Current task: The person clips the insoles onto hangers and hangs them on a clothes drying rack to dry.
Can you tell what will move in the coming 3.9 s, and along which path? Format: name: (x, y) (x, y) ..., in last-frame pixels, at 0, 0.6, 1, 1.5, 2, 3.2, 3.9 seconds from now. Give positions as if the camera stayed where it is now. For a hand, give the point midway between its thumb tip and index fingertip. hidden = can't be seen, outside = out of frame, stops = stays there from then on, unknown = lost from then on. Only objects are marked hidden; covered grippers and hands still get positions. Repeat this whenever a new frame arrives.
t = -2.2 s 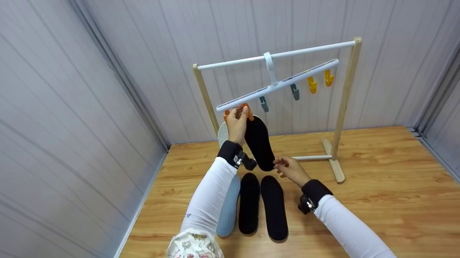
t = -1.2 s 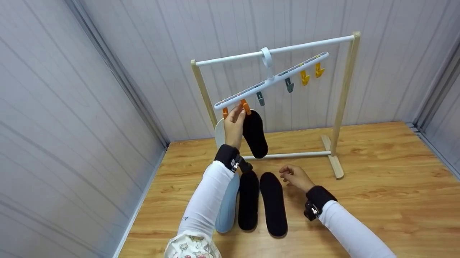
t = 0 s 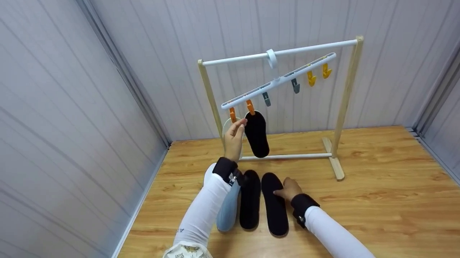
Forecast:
black insole: (275, 204) (275, 203) (274, 202) (284, 195) (288, 187) stops
left hand: (242, 121) (247, 124) (250, 125) (254, 123) (260, 118) (259, 96) (261, 93)
right hand: (277, 188) (278, 189) (278, 185) (288, 179) (294, 173) stops

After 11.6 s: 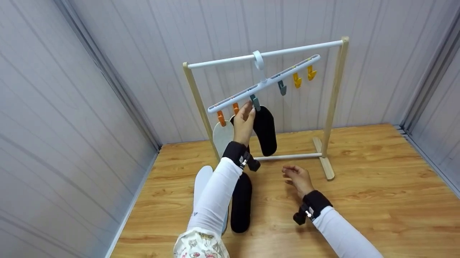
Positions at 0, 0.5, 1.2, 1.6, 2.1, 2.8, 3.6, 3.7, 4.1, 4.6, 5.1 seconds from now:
black insole: (241, 203) (241, 203) (241, 203) (241, 203) (241, 203) (248, 206) (256, 208) (257, 208) (262, 206) (273, 196) (275, 182)
left hand: (250, 104) (248, 110) (236, 129) (235, 146) (237, 167) (240, 183) (246, 188) (246, 186) (252, 179) (263, 168) (269, 158)
right hand: (281, 167) (281, 171) (281, 176) (286, 182) (296, 181) (302, 180) (310, 177) (310, 176) (321, 158) (327, 118) (321, 82)

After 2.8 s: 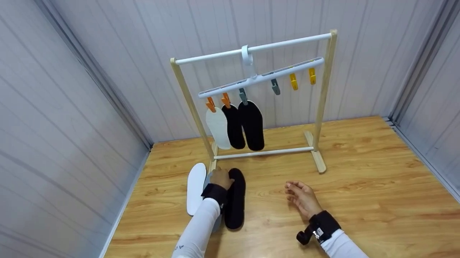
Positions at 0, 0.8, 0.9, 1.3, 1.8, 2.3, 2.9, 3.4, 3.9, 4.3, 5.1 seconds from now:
black insole: (235, 199) (242, 203) (242, 203) (246, 202) (256, 194) (259, 181) (271, 170) (296, 160) (300, 158) (308, 148) (309, 141)
left hand: (228, 176) (232, 182) (233, 179) (237, 173) (248, 164) (252, 155) (265, 148) (288, 138) (291, 137) (294, 126) (296, 120)
right hand: (285, 183) (293, 182) (294, 181) (309, 165) (321, 123) (318, 83) (309, 73) (309, 73) (308, 79) stops

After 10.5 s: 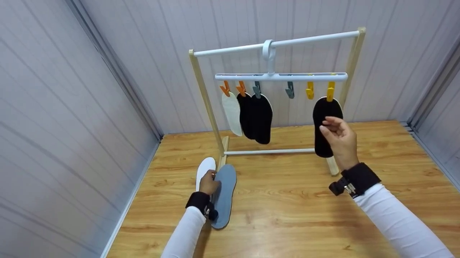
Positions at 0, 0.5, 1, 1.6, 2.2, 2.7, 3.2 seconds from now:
blue-gray insole: (224, 196) (220, 195) (224, 189) (240, 178) (254, 176) (261, 177) (264, 176)
left hand: (215, 176) (212, 174) (218, 167) (233, 158) (247, 158) (254, 159) (258, 159)
right hand: (321, 122) (317, 123) (316, 116) (313, 101) (311, 87) (310, 82) (308, 82)

